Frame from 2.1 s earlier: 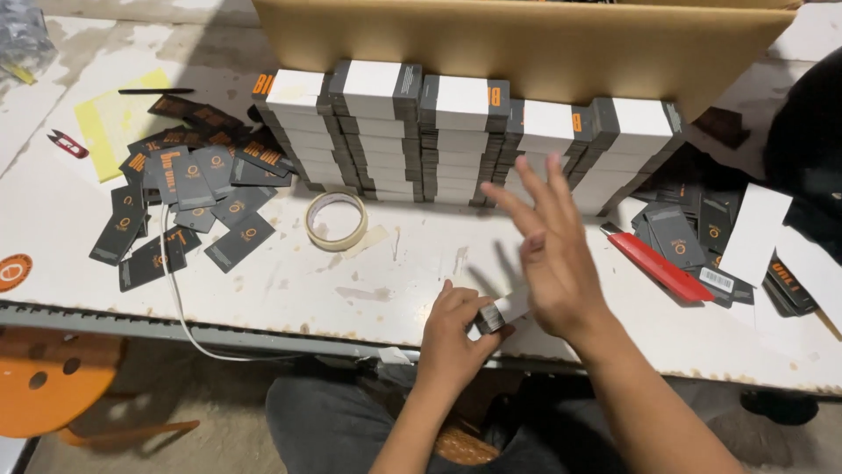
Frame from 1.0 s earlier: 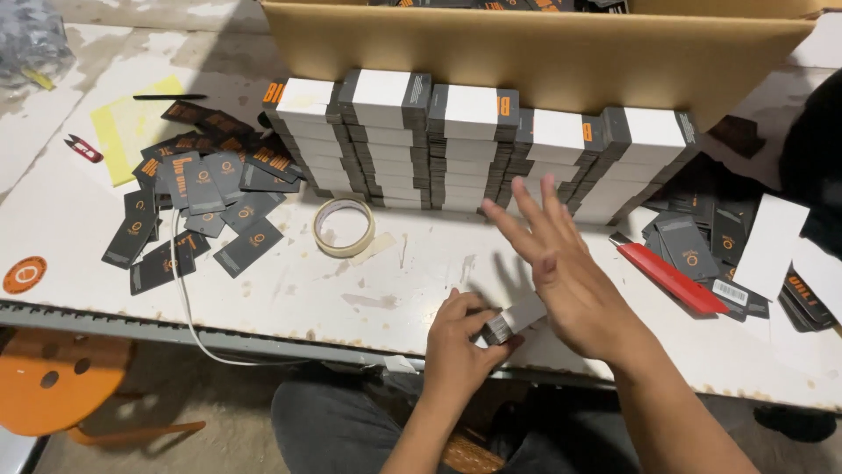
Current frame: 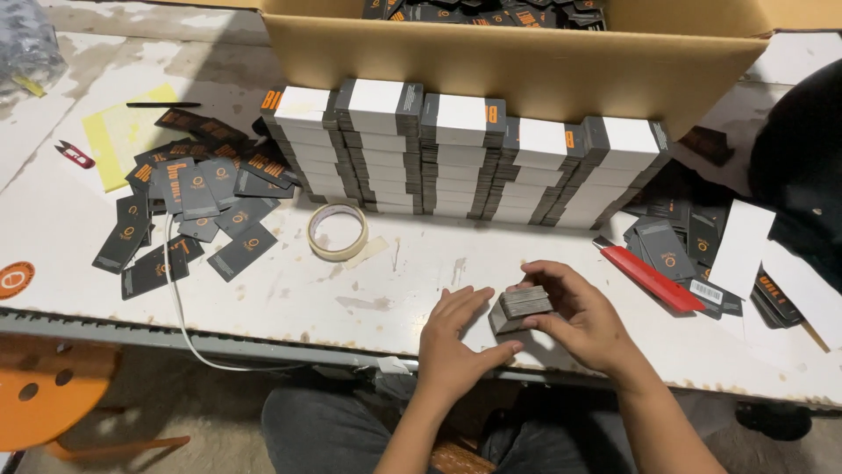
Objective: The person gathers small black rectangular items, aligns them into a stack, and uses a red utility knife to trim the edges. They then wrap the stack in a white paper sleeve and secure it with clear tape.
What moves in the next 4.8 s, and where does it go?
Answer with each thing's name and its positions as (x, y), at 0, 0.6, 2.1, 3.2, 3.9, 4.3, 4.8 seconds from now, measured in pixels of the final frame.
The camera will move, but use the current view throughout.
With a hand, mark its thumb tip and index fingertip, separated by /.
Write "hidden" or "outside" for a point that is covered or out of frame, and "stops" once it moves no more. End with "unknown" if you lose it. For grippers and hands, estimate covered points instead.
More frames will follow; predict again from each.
red utility knife: (647, 276) (647, 276) (647, 276) (647, 276) (641, 275) (609, 288) (542, 287)
left hand: (517, 346)/(492, 293) (520, 339)/(503, 316) stops
right hand: (525, 322)/(523, 273) (540, 263)/(484, 189) (526, 337)/(514, 281) (533, 239)/(488, 202) (660, 308)/(674, 284) (619, 328)/(627, 313) (568, 329)/(569, 293)

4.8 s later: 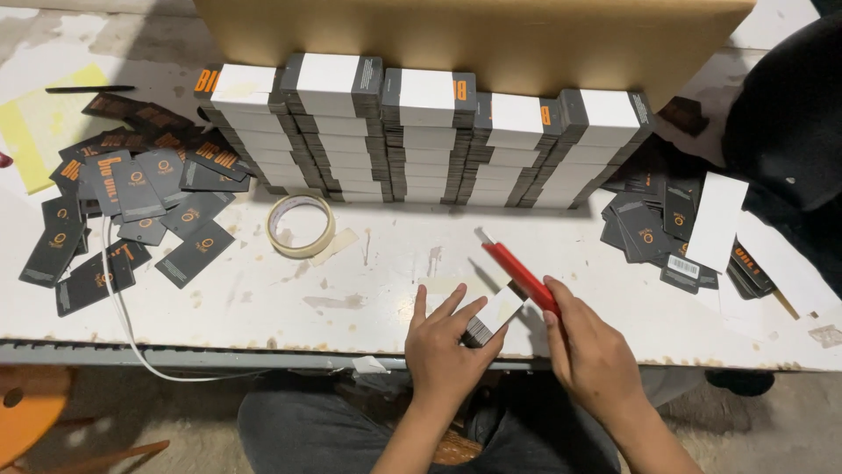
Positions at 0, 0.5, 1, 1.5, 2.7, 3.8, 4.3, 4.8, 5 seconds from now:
red utility knife: (522, 275) (513, 277) (515, 275) (472, 312) (482, 310) (556, 275) (512, 283) (496, 293) (497, 288)
left hand: (508, 326)/(485, 303) (508, 327)/(485, 303) (507, 328)/(484, 303) (499, 343)/(475, 320) (498, 342)/(478, 313) (502, 324)/(483, 295) (501, 326)/(483, 296) (501, 325)/(485, 303) (494, 325)/(486, 303)
right hand: (551, 320)/(551, 281) (547, 319)/(543, 282) (550, 315)/(544, 280) (511, 350)/(508, 310) (512, 349)/(536, 298) (579, 329)/(595, 291) (540, 326)/(553, 280) (528, 339)/(539, 296) (528, 330)/(533, 286)

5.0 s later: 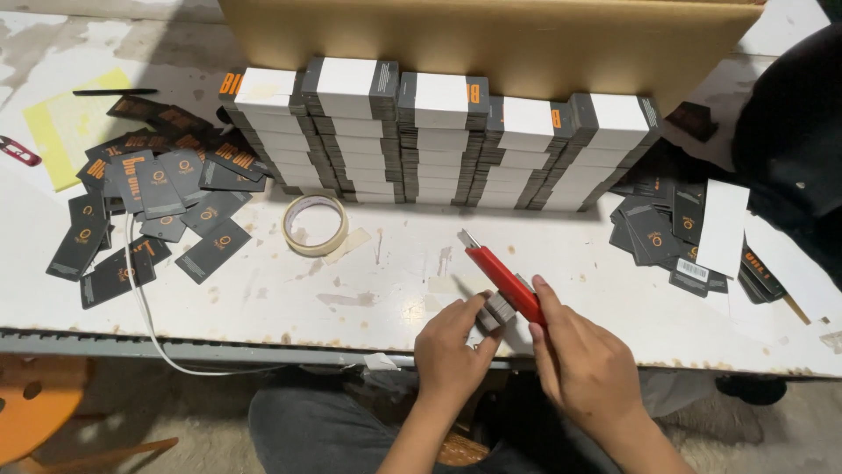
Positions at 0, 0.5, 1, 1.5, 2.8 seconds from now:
black card stack with white paper sleeve: (501, 307) (485, 289) (485, 288) (486, 283) (504, 326)
red utility knife: (505, 282) (550, 269) (516, 250) (480, 292) (556, 244)
left hand: (501, 322)/(494, 301) (486, 312)/(471, 288) (486, 311)/(471, 288) (487, 318)/(473, 296) (494, 359)/(482, 298)
right hand: (535, 325)/(541, 282) (576, 317)/(588, 273) (544, 288)/(541, 249) (516, 328)/(505, 290) (500, 351)/(506, 316)

